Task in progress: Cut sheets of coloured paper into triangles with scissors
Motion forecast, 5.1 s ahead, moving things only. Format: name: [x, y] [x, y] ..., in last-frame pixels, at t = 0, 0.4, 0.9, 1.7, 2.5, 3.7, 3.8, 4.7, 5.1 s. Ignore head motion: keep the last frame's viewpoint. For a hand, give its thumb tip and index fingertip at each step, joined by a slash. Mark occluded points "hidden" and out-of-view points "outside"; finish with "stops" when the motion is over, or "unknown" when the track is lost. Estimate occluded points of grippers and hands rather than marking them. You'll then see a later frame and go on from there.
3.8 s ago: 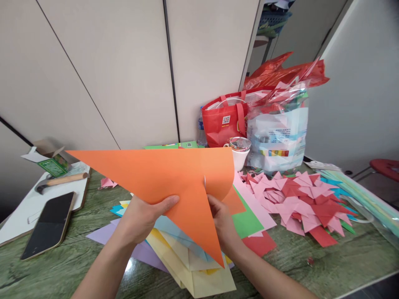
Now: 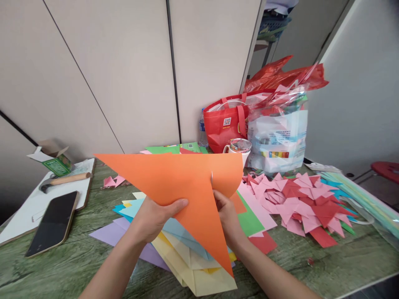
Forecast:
orange folded paper triangle: [181, 186] [180, 186] [180, 186] [172, 210] [167, 214] [168, 214] [170, 216] stops
black-handled scissors: [212, 184] [212, 183] [211, 183] [203, 196] [200, 209] [200, 210] [200, 206] stops
left hand: [187, 197]/[185, 184] [187, 197]/[185, 185] [187, 197]/[184, 183] [178, 218]/[168, 197] [173, 221]/[167, 207] [173, 223]/[163, 203] [175, 226]/[166, 205] [176, 228]/[171, 209] [176, 227]/[169, 207]
right hand: [196, 208]/[199, 199] [196, 207]/[199, 199] [196, 207]/[200, 200] [189, 219]/[190, 207] [186, 221]/[188, 213] [186, 222]/[187, 212] [187, 221]/[188, 210] stops

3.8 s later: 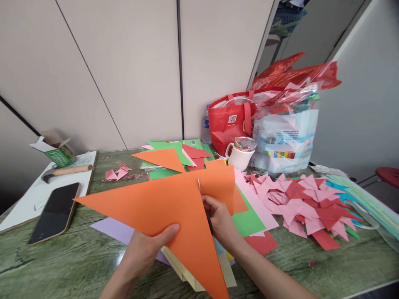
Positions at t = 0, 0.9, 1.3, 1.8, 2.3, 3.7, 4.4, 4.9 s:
left hand: [177, 221]/[168, 200] [178, 223]/[172, 204] [178, 223]/[171, 202] [180, 226]/[177, 211] [180, 227]/[177, 210] [169, 213]/[165, 202] [168, 217]/[163, 202] [167, 211]/[160, 193]
right hand: [189, 217]/[190, 206] [190, 217]/[193, 205] [190, 215]/[193, 207] [192, 213]/[195, 203] [193, 212]/[196, 204] [193, 211]/[195, 204] [194, 211]/[197, 203] [195, 207]/[199, 204]

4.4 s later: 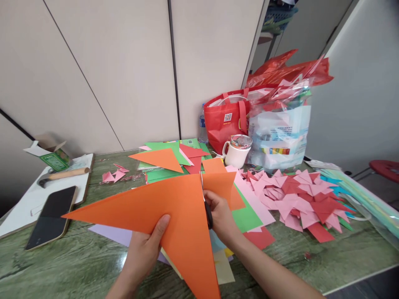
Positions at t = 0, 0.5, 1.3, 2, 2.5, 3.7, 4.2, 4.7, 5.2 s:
orange folded paper triangle: [170, 212] [170, 212] [164, 204] [152, 200] [154, 200] [164, 203] [159, 202] [164, 210] [174, 212]
black-handled scissors: [206, 204] [205, 202] [211, 200] [231, 225] [219, 207] [217, 194] [219, 190] [216, 194] [212, 202]
orange paper strip: hidden hidden [232, 230] [230, 253] [220, 250] [220, 250] [217, 245] [225, 202] [225, 202]
left hand: [165, 217]/[160, 203] [164, 211]/[156, 194] [165, 210]/[159, 193] [159, 205]/[155, 191] [159, 206]/[157, 191] [168, 209]/[166, 198] [164, 206]/[162, 196] [168, 214]/[169, 206] [164, 207]/[167, 201]
right hand: [191, 210]/[193, 202] [192, 206]/[196, 203] [196, 203]/[197, 194] [223, 238]/[223, 228] [225, 212]/[214, 202] [226, 197]/[215, 195] [228, 194]/[220, 194] [203, 194]/[208, 190] [198, 205]/[205, 199]

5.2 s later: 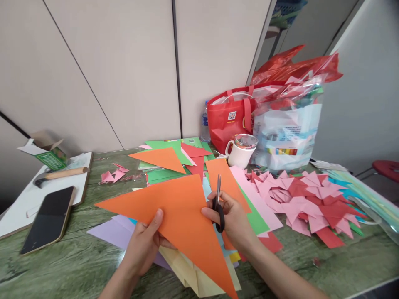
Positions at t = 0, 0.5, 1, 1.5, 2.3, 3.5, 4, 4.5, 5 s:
orange folded paper triangle: [177, 216] [183, 215] [189, 221] [192, 221] [164, 207] [167, 208] [169, 211] stops
black-handled scissors: [218, 206] [220, 205] [227, 198] [228, 198] [215, 209] [209, 227] [209, 226] [210, 228] [210, 229]
left hand: [168, 212]/[169, 204] [174, 218]/[172, 211] [179, 222]/[178, 212] [178, 222]/[181, 220] [174, 216]/[166, 202] [171, 219]/[170, 211] [174, 222]/[172, 213] stops
right hand: [203, 210]/[210, 202] [205, 208]/[212, 201] [212, 198]/[218, 193] [213, 198]/[220, 193] [202, 220]/[206, 205] [194, 235]/[197, 226] [193, 233]/[198, 226] [194, 230]/[196, 225] [194, 229]/[198, 224]

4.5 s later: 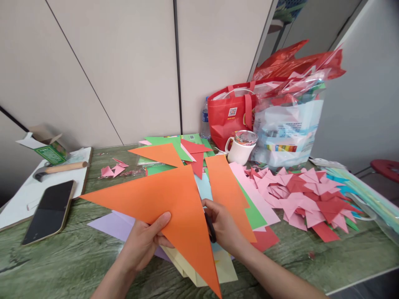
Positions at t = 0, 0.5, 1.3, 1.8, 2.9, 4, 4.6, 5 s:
orange folded paper triangle: [170, 205] [170, 206] [174, 210] [173, 210] [178, 212] [178, 213] [178, 213] [181, 215]
black-handled scissors: [208, 221] [208, 222] [209, 218] [210, 219] [210, 211] [211, 212] [212, 213] [212, 210]
left hand: [173, 215]/[171, 208] [175, 216]/[172, 209] [177, 219]/[177, 212] [176, 219]/[175, 211] [181, 222]/[180, 215] [181, 222]/[179, 212] [181, 223]/[181, 213] [183, 225]/[182, 217]
right hand: [192, 223]/[195, 218] [192, 222]/[196, 217] [190, 222]/[193, 211] [192, 221]/[196, 212] [199, 218]/[199, 207] [194, 216]/[197, 208] [197, 216]/[198, 211] [199, 212]/[200, 206]

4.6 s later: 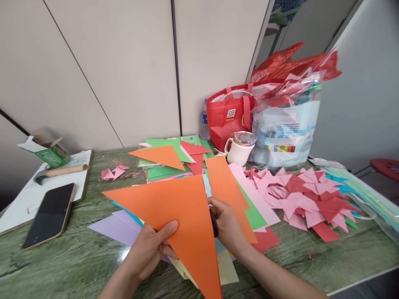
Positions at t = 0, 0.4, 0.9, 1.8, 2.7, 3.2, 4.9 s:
orange folded paper triangle: [178, 214] [181, 216] [181, 215] [182, 216] [209, 167] [170, 160] [147, 155]
black-handled scissors: [212, 214] [212, 211] [212, 211] [214, 209] [245, 175] [202, 159] [215, 193]
light blue folded paper sheet: [208, 189] [208, 189] [208, 189] [208, 189] [208, 189] [178, 213] [161, 195]
left hand: [182, 224]/[181, 215] [183, 226]/[183, 218] [182, 225]/[181, 216] [182, 227]/[183, 220] [146, 202]/[130, 190] [139, 203]/[119, 193] [143, 202]/[145, 206]
right hand: [197, 218]/[199, 212] [199, 213]/[200, 207] [196, 214]/[197, 206] [199, 212]/[201, 209] [231, 176]/[236, 169] [197, 157]/[199, 151] [202, 197]/[208, 190]

